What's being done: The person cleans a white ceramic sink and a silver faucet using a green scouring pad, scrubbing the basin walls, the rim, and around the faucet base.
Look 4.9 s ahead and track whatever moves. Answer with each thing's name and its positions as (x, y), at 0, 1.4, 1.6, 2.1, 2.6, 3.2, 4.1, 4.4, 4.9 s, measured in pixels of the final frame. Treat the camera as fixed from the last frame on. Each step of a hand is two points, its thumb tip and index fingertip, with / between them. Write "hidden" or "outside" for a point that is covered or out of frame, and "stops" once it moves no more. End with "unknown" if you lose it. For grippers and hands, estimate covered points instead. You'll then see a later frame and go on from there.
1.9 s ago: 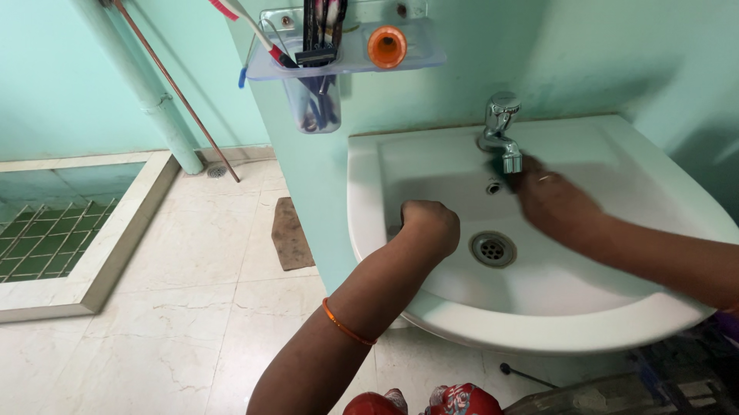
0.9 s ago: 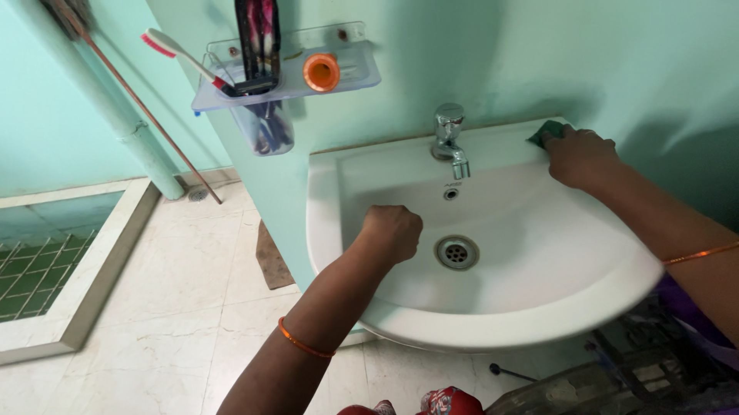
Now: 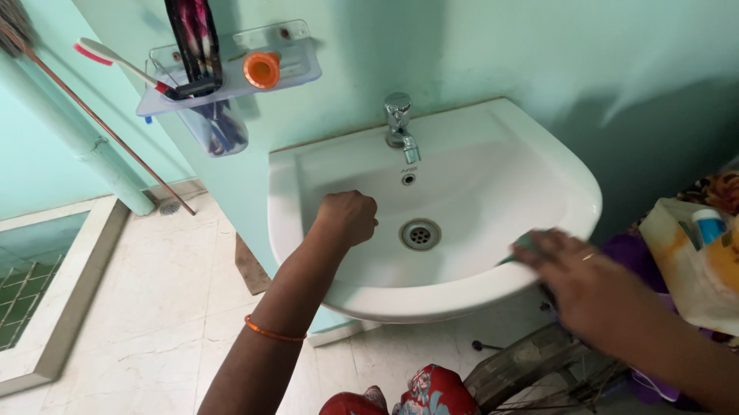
green scouring pad: (521, 247) (447, 119) (459, 117) (460, 121) (456, 121) (445, 127) (468, 123) (419, 130) (418, 132)
left hand: (373, 225)/(361, 224) (380, 231)/(366, 223) (358, 206)/(351, 195) (355, 190)/(355, 169) (351, 191)/(350, 178) (351, 191)/(350, 179) (350, 191)/(348, 185) stops
right hand: (562, 272)/(516, 238) (465, 130)/(467, 128) (470, 129)/(471, 127) (469, 129)/(469, 125) (468, 127)/(467, 122) (454, 134)/(454, 134) (478, 129)/(477, 125) (443, 143)/(429, 137) (441, 148)/(427, 141)

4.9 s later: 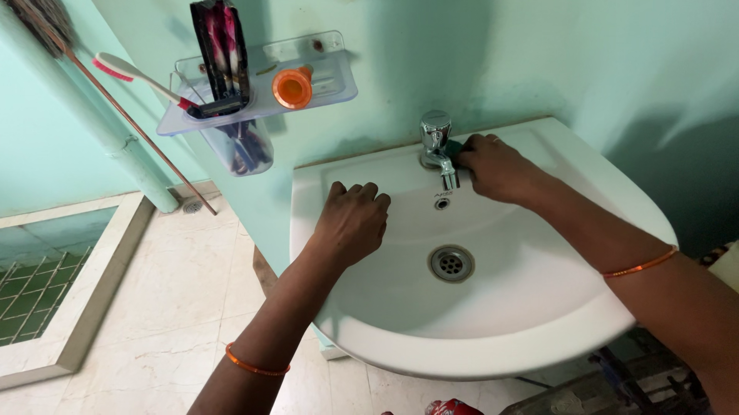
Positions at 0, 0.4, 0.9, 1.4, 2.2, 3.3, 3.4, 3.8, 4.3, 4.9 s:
green scouring pad: (455, 152) (484, 140) (529, 125) (490, 153) (499, 157) (504, 155) (487, 161) (500, 151) (474, 160) (472, 153)
left hand: (380, 218)/(375, 214) (380, 218)/(374, 216) (379, 220)/(373, 222) (377, 219)/(371, 222) (379, 223)/(370, 226) (377, 226)/(365, 233) (376, 227)/(364, 234) (376, 228)/(363, 236) stops
right hand: (480, 172)/(464, 162) (502, 165)/(492, 152) (537, 149)/(544, 146) (496, 164)/(498, 156) (514, 167)/(518, 165) (519, 162)/(513, 155) (503, 170)/(492, 161) (516, 154)/(508, 146) (488, 167)/(478, 158) (487, 164)/(478, 152)

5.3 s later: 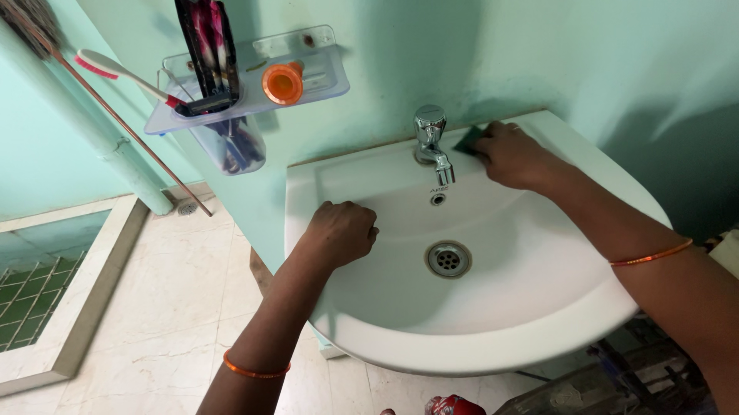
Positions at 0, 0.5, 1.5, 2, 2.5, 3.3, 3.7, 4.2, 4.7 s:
green scouring pad: (470, 141) (508, 128) (478, 155) (469, 162) (461, 158) (482, 152) (463, 161) stops
right hand: (487, 160)/(473, 146) (519, 152)/(519, 145) (483, 172)/(480, 151) (478, 176)/(468, 156) (470, 172)/(459, 159) (489, 160)/(485, 147) (473, 169)/(461, 153) (477, 164)/(467, 151) (476, 164)/(466, 150)

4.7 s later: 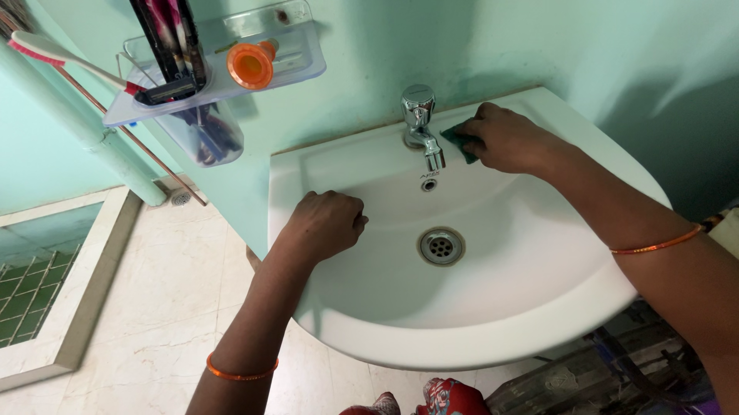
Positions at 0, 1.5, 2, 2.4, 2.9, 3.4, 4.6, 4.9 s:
green scouring pad: (460, 142) (465, 127) (487, 122) (505, 113) (442, 128) (452, 142) (386, 156) (370, 160)
left hand: (359, 219)/(344, 229) (359, 217)/(344, 227) (358, 217)/(344, 228) (356, 217)/(344, 227) (358, 214)/(347, 223) (327, 186)/(330, 163) (316, 154)/(301, 146) (317, 157)/(308, 152)
right hand: (469, 147)/(459, 131) (486, 145)/(466, 125) (500, 138)/(497, 124) (511, 125)/(507, 111) (470, 148)/(456, 140) (446, 196)/(442, 155) (349, 208)/(354, 205) (376, 208)/(361, 168)

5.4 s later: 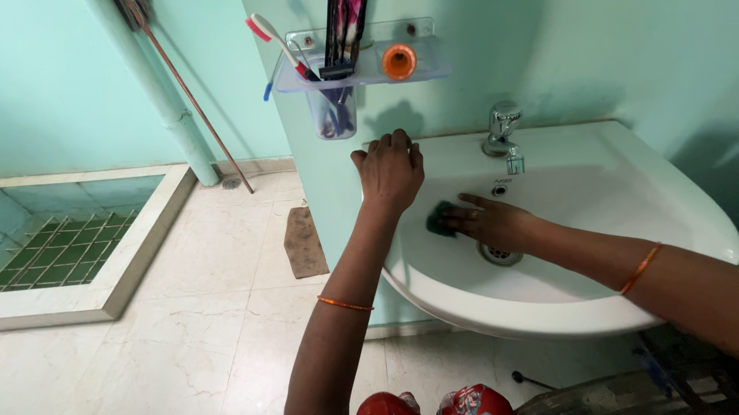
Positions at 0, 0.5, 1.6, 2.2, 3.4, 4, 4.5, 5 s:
green scouring pad: (442, 219) (470, 200) (542, 190) (514, 140) (661, 266) (405, 281) (423, 210) (436, 163)
left hand: (412, 148)/(406, 149) (413, 155)/(406, 160) (412, 165)/(405, 168) (412, 167)/(405, 171) (413, 163)/(409, 165) (380, 166)/(375, 170) (394, 160)/(388, 155) (414, 163)/(408, 153)
right hand: (481, 236)/(452, 227) (516, 220)/(488, 211) (579, 199)/(557, 188) (534, 161)/(516, 149) (673, 305)/(657, 269) (428, 343)/(409, 289) (400, 181)/(396, 173) (438, 198)/(437, 189)

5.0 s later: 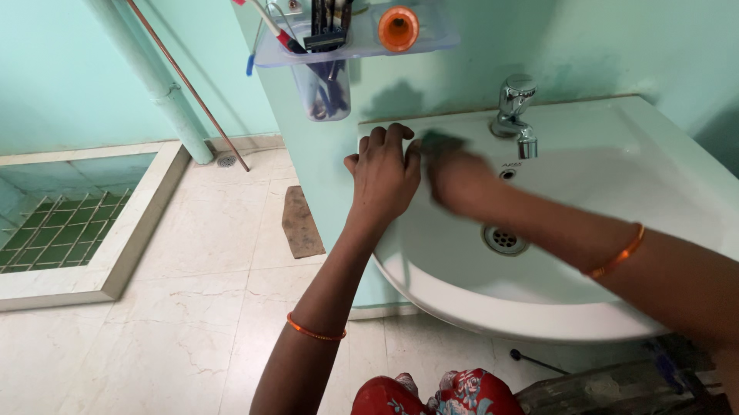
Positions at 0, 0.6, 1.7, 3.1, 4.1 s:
green scouring pad: (439, 144) (446, 201) (440, 269) (439, 212) (510, 160)
left hand: (414, 147)/(408, 135) (421, 152)/(411, 145) (423, 157)/(411, 151) (423, 168)/(413, 162) (425, 168)/(413, 165)
right hand: (441, 183)/(440, 172) (466, 214)/(453, 207) (454, 281)/(449, 275) (461, 235)/(447, 221) (505, 170)/(518, 160)

